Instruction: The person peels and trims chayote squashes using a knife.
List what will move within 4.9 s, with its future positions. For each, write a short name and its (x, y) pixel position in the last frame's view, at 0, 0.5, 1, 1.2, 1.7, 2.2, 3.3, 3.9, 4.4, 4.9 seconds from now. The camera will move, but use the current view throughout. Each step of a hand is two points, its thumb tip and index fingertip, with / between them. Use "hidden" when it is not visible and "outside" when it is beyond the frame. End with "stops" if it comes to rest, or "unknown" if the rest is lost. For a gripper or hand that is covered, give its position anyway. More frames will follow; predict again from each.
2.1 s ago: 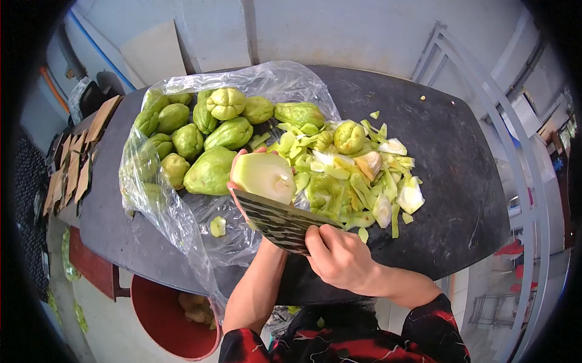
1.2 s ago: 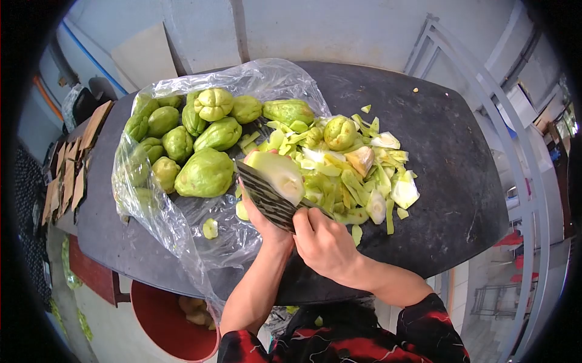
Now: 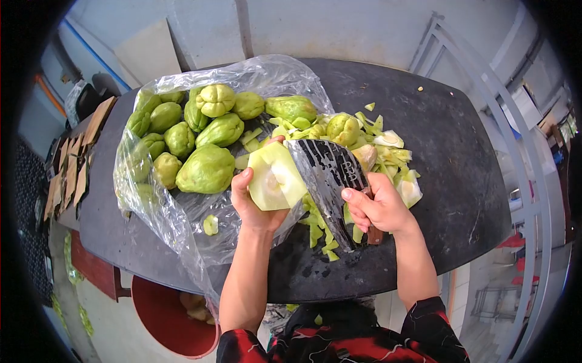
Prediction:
broad dark-bladed knife: (335, 186) (334, 182) (331, 178) (332, 175) (329, 175) (283, 222) (277, 210) (279, 198) (310, 183) (334, 173)
peeled chayote half: (276, 178) (283, 180) (294, 186) (298, 188) (299, 185) (258, 176) (274, 177) (283, 177) (287, 184) (298, 184)
left hand: (244, 167)/(279, 136) (257, 170)/(287, 142) (269, 174)/(299, 151) (274, 177)/(301, 155) (287, 171)/(296, 150) (219, 183)/(231, 151) (254, 182)/(246, 153) (257, 185)/(253, 153) (277, 179)/(269, 143) (287, 178)/(281, 142)
right hand: (343, 191)/(356, 204) (341, 191)/(348, 195) (337, 191)/(346, 201) (335, 189)/(343, 199) (330, 192)/(333, 197) (311, 247)/(314, 236) (308, 236)/(308, 223) (308, 229)/(311, 222) (328, 207)/(334, 202) (350, 195)/(355, 191)

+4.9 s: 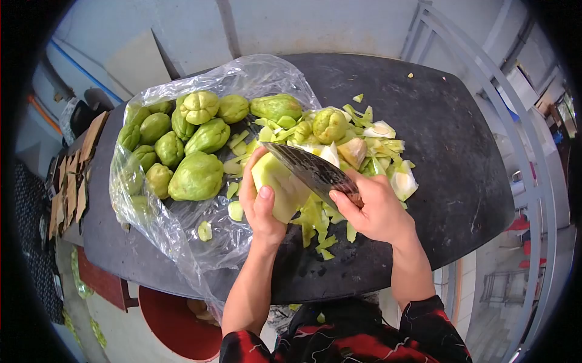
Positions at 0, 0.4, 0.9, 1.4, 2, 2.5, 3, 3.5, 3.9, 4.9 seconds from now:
broad dark-bladed knife: (316, 172) (334, 160) (324, 181) (326, 185) (320, 180) (318, 172) (319, 168) (298, 189) (269, 213) (269, 212)
peeled chayote half: (278, 187) (272, 181) (264, 185) (269, 189) (277, 192) (285, 196) (292, 196) (255, 184) (244, 185) (223, 186)
left hand: (263, 183)/(261, 145) (233, 168)/(266, 141) (223, 173)/(264, 142) (228, 176)/(268, 145) (246, 181)/(275, 150) (259, 185)/(285, 153) (281, 181)/(299, 154) (230, 183)/(236, 150) (219, 202)/(218, 159) (180, 196)/(194, 153)
right hand: (334, 194)/(339, 190) (346, 182)/(349, 178) (337, 195)/(341, 200) (340, 198)/(347, 202) (328, 197)/(334, 197) (324, 193)/(332, 198) (327, 191)/(322, 175) (315, 220)/(322, 211) (296, 245)/(303, 237) (305, 242)/(311, 235)

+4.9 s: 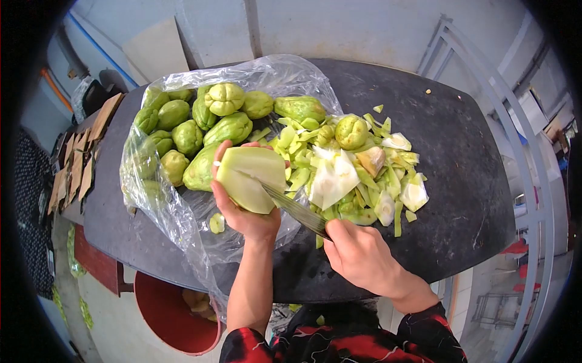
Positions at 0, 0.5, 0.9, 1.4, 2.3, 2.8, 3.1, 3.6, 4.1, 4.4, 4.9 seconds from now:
broad dark-bladed knife: (293, 209) (318, 192) (340, 179) (379, 162) (386, 161) (391, 150) (381, 164) (379, 165) (369, 171) (354, 169) (321, 191)
peeled chayote half: (250, 179) (258, 177) (255, 174) (136, 264) hidden hidden hidden hidden hidden hidden hidden
large green chayote: (204, 169) (204, 169) (204, 169) (204, 169) (204, 169) (219, 170) (220, 168) (234, 157) (277, 164) (298, 177) (247, 182)
left hand: (205, 183)/(223, 143) (214, 172)/(241, 138) (215, 166)/(243, 138) (114, 275)/(115, 240) (134, 266)/(125, 256) (226, 192)/(224, 138) (229, 184)/(221, 137) (192, 139)/(237, 127) (246, 144)/(300, 138) (248, 164)/(303, 150) (207, 167)/(267, 146)
right hand: (325, 242)/(332, 234) (342, 221)/(352, 218) (354, 206)/(364, 206) (389, 188)/(399, 190) (395, 187)/(406, 188) (392, 195)/(398, 153) (387, 196)/(393, 165) (387, 193)/(391, 165) (378, 193)/(381, 167) (369, 199)/(372, 174) (345, 219)/(342, 202)

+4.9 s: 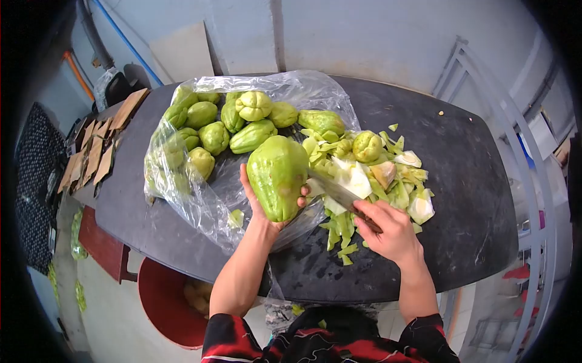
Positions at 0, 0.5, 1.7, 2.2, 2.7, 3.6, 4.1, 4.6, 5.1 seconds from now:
broad dark-bladed knife: (338, 193) (330, 213) (337, 213) (315, 214) (302, 215) (335, 197) (355, 184) (318, 217) (307, 225)
large green chayote: (277, 177) (273, 175) (273, 174) (294, 174) (298, 176) (309, 189) (314, 198) (311, 185) (309, 183)
left hand: (236, 164)/(293, 151) (233, 163)/(284, 147) (235, 164)/(279, 147) (312, 189)/(284, 145) (312, 187)/(292, 149) (315, 214)/(304, 155) (319, 216)/(310, 162) (320, 189)/(305, 154) (325, 197)/(303, 154)
right hand: (357, 220)/(356, 204) (357, 240)/(347, 221) (367, 239)/(358, 220) (348, 226)/(335, 215) (330, 229)/(315, 218) (359, 208)/(345, 190) (370, 192)/(357, 173) (350, 223)/(334, 204) (336, 231)/(322, 213)

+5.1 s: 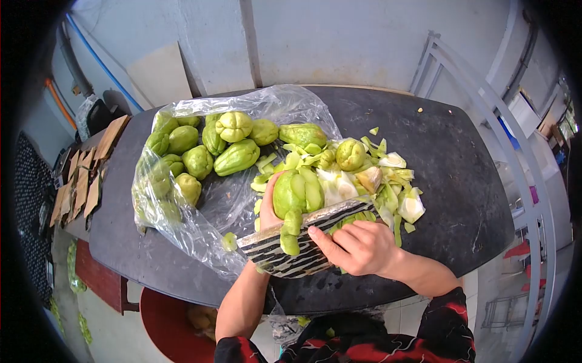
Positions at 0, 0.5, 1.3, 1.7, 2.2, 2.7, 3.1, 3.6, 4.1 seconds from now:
broad dark-bladed knife: (300, 241) (340, 193) (341, 187) (348, 175) (349, 180) (307, 224) (298, 235) (334, 199) (341, 192)
large green chayote: (297, 200) (298, 210) (294, 200) (292, 196) (244, 187) (289, 188) (291, 191) (294, 198) (296, 201)
left hand: (314, 211)/(288, 170) (308, 220)/(291, 177) (293, 208)/(277, 165) (284, 202)/(283, 171) (220, 204)/(254, 164) (299, 202)/(272, 167) (300, 200)/(274, 166) (308, 231)/(279, 169) (304, 231)/(288, 173)
right hand: (330, 244)/(314, 228) (354, 204)/(346, 186) (372, 206)/(365, 183) (369, 198)/(366, 178) (368, 205)/(364, 184) (344, 227)/(330, 209) (337, 235)/(322, 218) (360, 206)/(351, 186) (367, 207)/(356, 185)

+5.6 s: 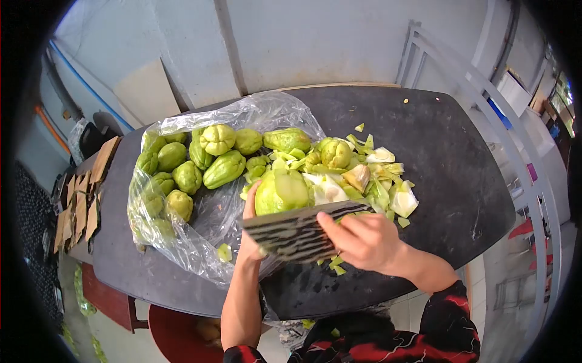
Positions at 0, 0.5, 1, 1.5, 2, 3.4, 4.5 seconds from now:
broad dark-bladed knife: (298, 233) (316, 200) (327, 185) (323, 204) (321, 213) (356, 163) (318, 225)
large green chayote: (282, 198) (278, 209) (289, 213) (268, 211) (278, 213) (291, 215) (298, 209)
left hand: (290, 225)/(266, 179) (290, 239)/(266, 182) (293, 247)/(275, 182) (277, 242)/(262, 178) (281, 245)/(275, 184) (260, 197)/(277, 181) (307, 236)/(290, 192)
right hand: (338, 237)/(323, 215) (346, 211)/(331, 187) (353, 200)/(345, 181) (360, 214)/(342, 191) (354, 214)/(342, 196) (362, 186)/(368, 190) (352, 223)/(340, 208)

